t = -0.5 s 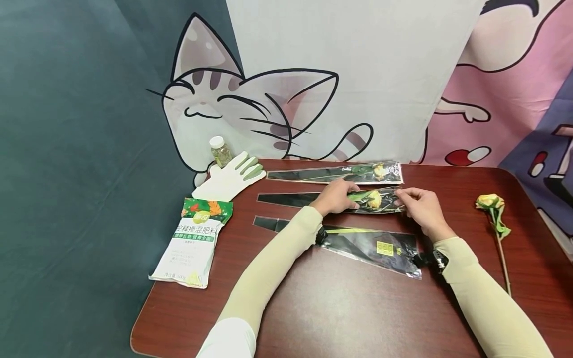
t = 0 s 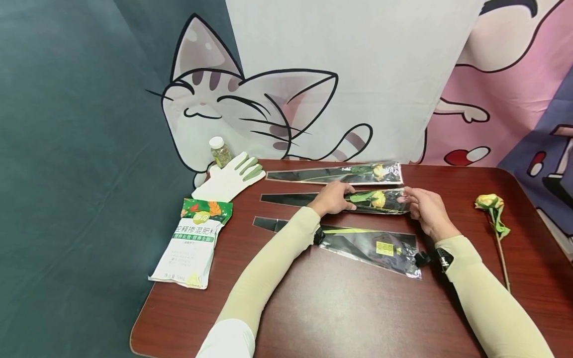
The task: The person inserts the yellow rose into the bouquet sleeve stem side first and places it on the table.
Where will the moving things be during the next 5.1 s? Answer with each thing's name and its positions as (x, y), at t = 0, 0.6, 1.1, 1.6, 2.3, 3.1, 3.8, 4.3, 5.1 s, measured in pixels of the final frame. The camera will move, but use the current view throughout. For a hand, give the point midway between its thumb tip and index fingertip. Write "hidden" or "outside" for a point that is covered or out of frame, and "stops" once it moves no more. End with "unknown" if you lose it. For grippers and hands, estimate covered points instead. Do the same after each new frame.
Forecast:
left hand: (356, 200) (355, 199) (353, 199) (365, 223) (362, 242) (363, 242) (363, 242) (361, 241) (390, 243)
right hand: (404, 190) (403, 189) (414, 188) (412, 210) (407, 241) (406, 242) (414, 240) (416, 242) (413, 238)

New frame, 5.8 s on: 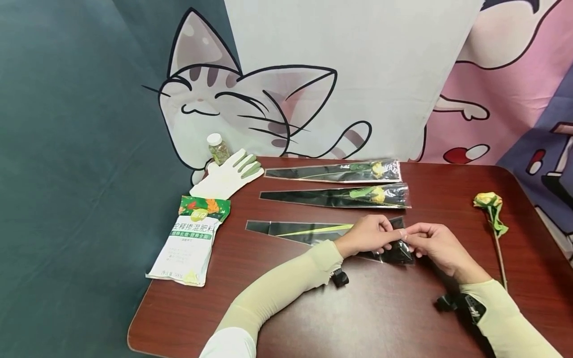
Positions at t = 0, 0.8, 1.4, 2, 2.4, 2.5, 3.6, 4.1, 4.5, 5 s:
left hand: (400, 236) (395, 233) (401, 237) (395, 234) (389, 228) (390, 229) (396, 230) stops
right hand: (402, 238) (398, 237) (399, 238) (399, 240) (403, 236) (403, 235) (463, 235) (496, 250) (507, 260) (504, 269)

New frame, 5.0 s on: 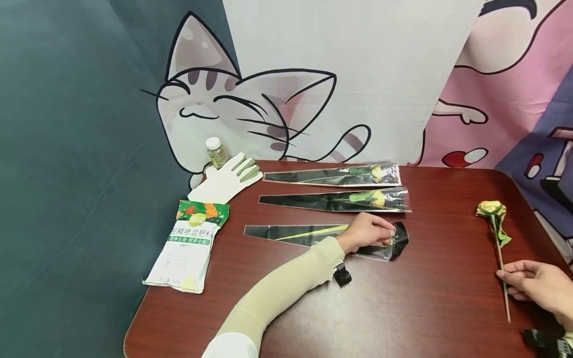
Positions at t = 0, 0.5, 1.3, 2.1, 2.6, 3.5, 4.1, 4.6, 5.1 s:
yellow rose: (498, 240) (481, 224) (465, 197) (460, 197) (456, 203) (446, 206) (446, 208) (448, 215) (438, 217)
left hand: (397, 235) (397, 235) (398, 234) (397, 234) (402, 232) (408, 225) (407, 225) (408, 223) (410, 220)
right hand: (505, 273) (480, 259) (444, 226) (429, 216) (419, 221) (410, 223) (421, 217) (421, 222) (410, 225)

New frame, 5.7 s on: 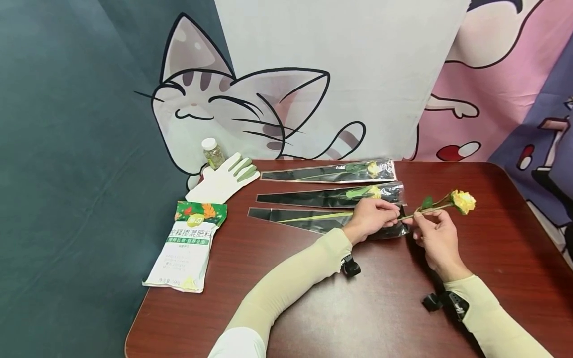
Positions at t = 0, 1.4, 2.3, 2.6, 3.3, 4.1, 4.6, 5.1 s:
yellow rose: (432, 209) (420, 211) (417, 213) (414, 214) (409, 215) (404, 215) stops
right hand: (419, 213) (412, 215) (420, 213) (418, 215) (410, 216) (411, 217) (427, 212) (432, 212)

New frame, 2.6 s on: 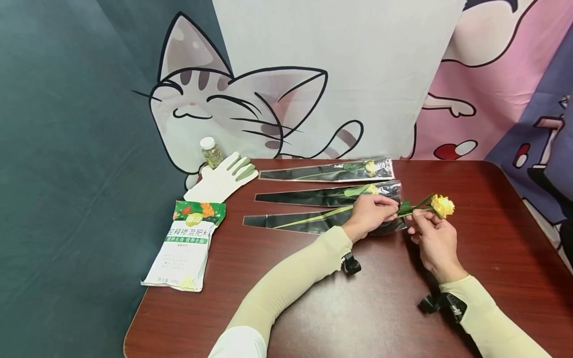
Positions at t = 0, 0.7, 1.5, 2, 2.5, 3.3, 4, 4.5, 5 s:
yellow rose: (412, 212) (406, 213) (402, 213) (400, 213) (399, 214) (401, 214) (402, 214) (399, 217) (396, 220)
right hand: (415, 213) (408, 215) (409, 215) (424, 210) (429, 210) (414, 212) (406, 215) stops

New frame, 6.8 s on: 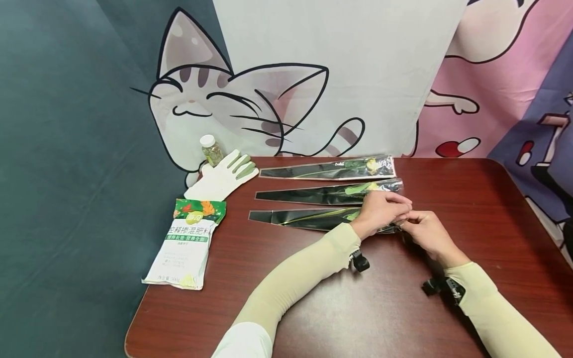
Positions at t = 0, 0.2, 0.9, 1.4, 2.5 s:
yellow rose: (353, 216) (353, 216) (375, 226) (360, 223) (358, 223)
left hand: (413, 207) (413, 206) (396, 212) (358, 224) (341, 225)

